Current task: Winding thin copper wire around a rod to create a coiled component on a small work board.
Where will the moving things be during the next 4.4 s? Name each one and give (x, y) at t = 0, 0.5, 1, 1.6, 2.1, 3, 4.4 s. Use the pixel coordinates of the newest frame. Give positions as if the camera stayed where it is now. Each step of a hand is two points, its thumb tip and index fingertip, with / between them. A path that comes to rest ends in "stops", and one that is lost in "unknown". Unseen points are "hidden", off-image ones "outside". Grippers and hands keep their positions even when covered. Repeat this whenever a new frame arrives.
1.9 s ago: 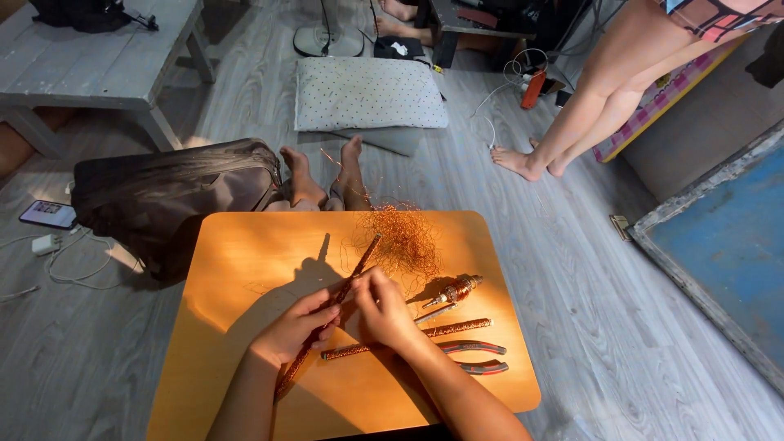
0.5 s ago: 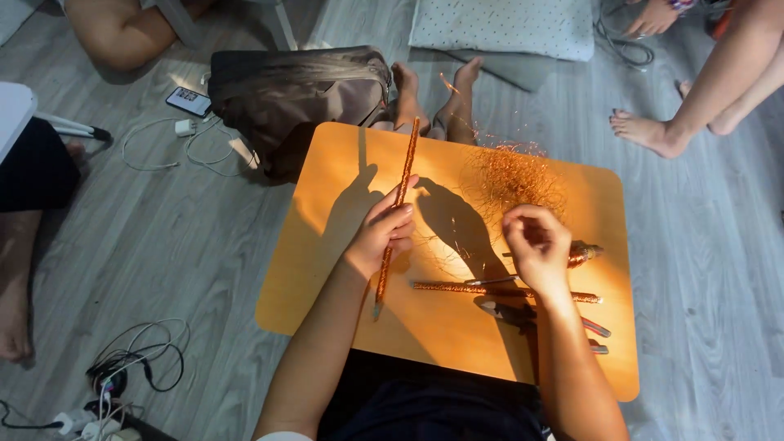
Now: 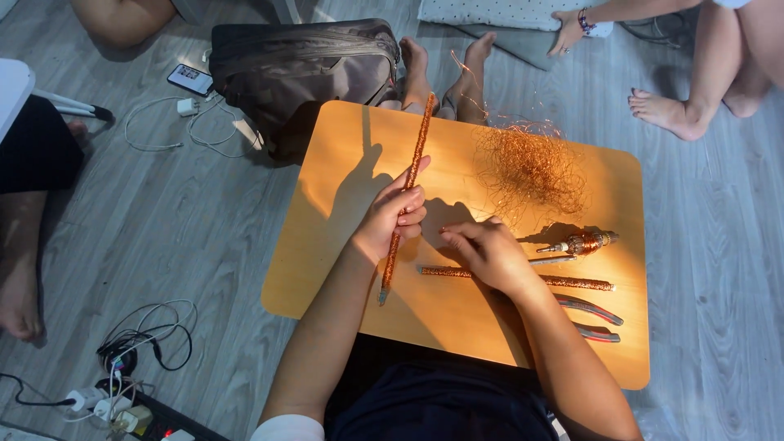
left hand: (419, 186)/(424, 156) (415, 173)/(432, 188) (419, 180)/(435, 176) (421, 193)/(433, 177) (420, 191)/(420, 181) (429, 189)/(445, 191) (426, 186)/(434, 177)
right hand: (449, 237)/(446, 234) (479, 234)/(483, 246) (471, 247)/(484, 264) (463, 252)/(475, 267) (464, 249)/(477, 266) stops

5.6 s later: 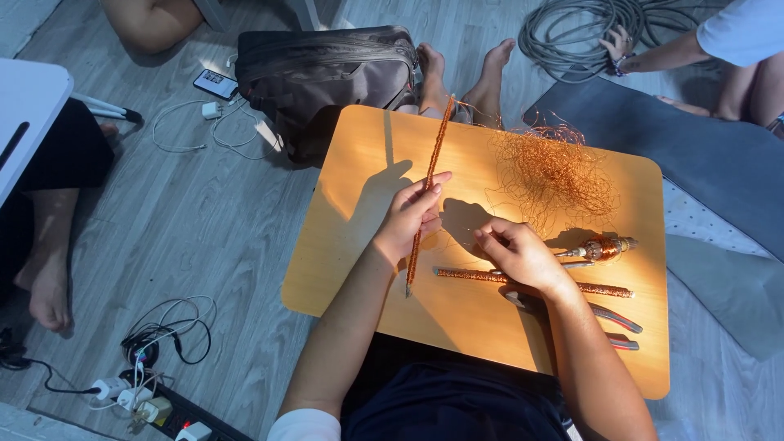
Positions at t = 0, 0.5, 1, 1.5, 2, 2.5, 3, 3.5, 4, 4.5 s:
copper wire-wrapped rod: (428, 196) (432, 195) (433, 201) (429, 200) (428, 200) (429, 202) (426, 200) (433, 212) (438, 201) (436, 204)
left hand: (437, 184)/(447, 174) (427, 170)/(452, 188) (438, 178)/(457, 185) (426, 176)/(454, 180) (426, 174)/(451, 179) (440, 187)/(453, 183) (441, 184)/(451, 190) (446, 193)/(441, 194) (441, 185)/(453, 196) (449, 188)/(461, 192)
right hand: (481, 244)/(480, 250) (481, 242)/(477, 247) (478, 245)/(476, 250) (476, 247)/(476, 252) (480, 245)/(480, 250) (481, 246)/(491, 262) (474, 243)/(496, 268) stops

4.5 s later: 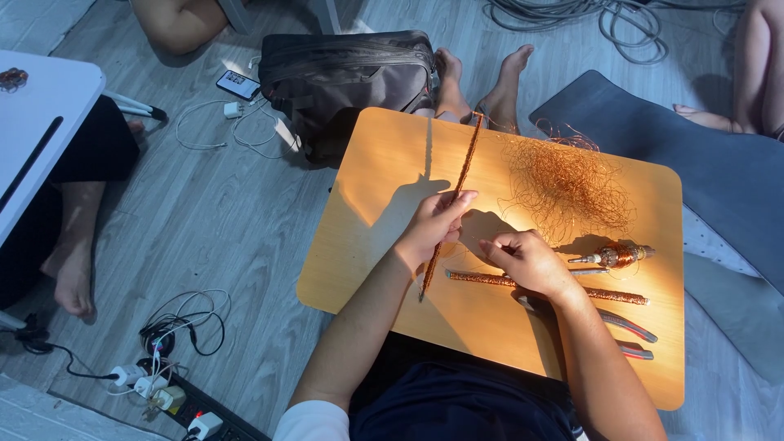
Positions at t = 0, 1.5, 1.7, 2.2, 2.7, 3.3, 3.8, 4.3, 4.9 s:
copper wire-wrapped rod: (451, 207) (457, 217) (458, 216) (454, 223) (441, 214) (445, 203) (454, 209) (450, 211) (440, 198)
tangle of thin copper wire: (570, 181) (570, 181) (570, 181) (570, 181) (593, 206) (602, 203) stops
left hand: (464, 191)/(476, 196) (477, 213)/(487, 198) (472, 213)/(478, 202) (463, 209)/(469, 202) (452, 195)/(456, 187) (453, 191)/(459, 180) (457, 191)/(471, 196) (473, 211)/(473, 192) (461, 195)/(466, 180)
right hand: (485, 253)/(504, 273) (485, 251)/(503, 273) (485, 254)/(492, 268) (495, 241)/(492, 231) (551, 177)/(557, 164) (530, 214)/(540, 205) (489, 242)/(487, 247) (487, 247)/(486, 248) (494, 234)/(492, 233)

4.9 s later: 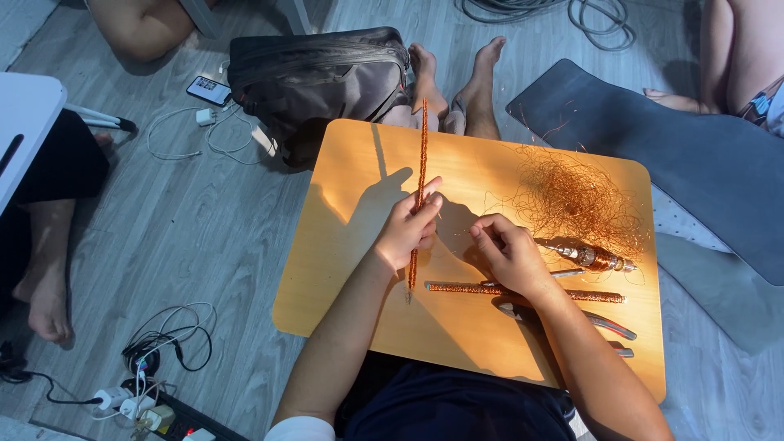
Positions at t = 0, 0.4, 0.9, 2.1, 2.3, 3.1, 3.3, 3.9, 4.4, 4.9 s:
copper wire-wrapped rod: (419, 202) (428, 207) (415, 202) (424, 208) (424, 210) (423, 209) (411, 202) (402, 199) (419, 199) (422, 212)
left hand: (439, 198)/(443, 183) (459, 227)/(457, 202) (446, 217)/(442, 194) (448, 216)/(450, 206) (447, 217)/(449, 207) (446, 216)/(446, 206) (434, 205)/(435, 195) (424, 192)/(422, 187) (441, 207)/(442, 201) (437, 202)/(455, 196)
right hand: (474, 235)/(472, 234) (483, 226)/(478, 227) (490, 237)/(473, 239) (476, 232)/(468, 226) (478, 231)/(469, 226) (493, 240)/(489, 240) (510, 255)/(501, 245) (497, 237)/(491, 226) (476, 234)/(469, 223) (484, 244)/(480, 238)

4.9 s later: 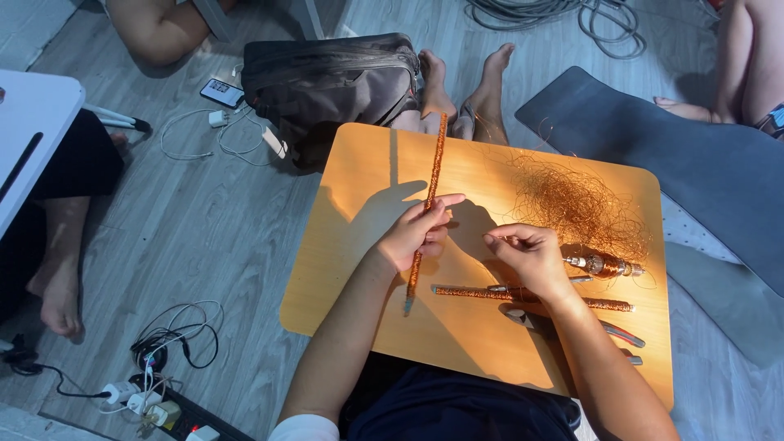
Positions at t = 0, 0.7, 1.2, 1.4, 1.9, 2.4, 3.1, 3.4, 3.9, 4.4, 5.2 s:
copper wire-wrapped rod: (428, 212) (434, 209) (436, 209) (438, 210) (443, 215) (441, 219) (427, 226) (424, 220) (435, 209) stops
left hand: (443, 202)/(460, 196) (450, 203)/(455, 195) (467, 220)/(474, 216) (469, 222)/(472, 220) (469, 224)/(474, 225) (467, 223)/(470, 226) (441, 203)/(447, 195) (432, 195)/(423, 173) (432, 190)/(448, 190) (437, 188)/(449, 184) (437, 190)/(447, 182)
right hand: (489, 244)/(485, 238) (494, 231)/(491, 228) (494, 225)/(493, 222) (488, 226)/(487, 224) (478, 235)/(481, 231) (479, 235)/(483, 232) (492, 232)/(495, 226) (493, 230)/(496, 223) (497, 227)/(501, 223) (487, 233)/(492, 228) (484, 234)/(487, 229)

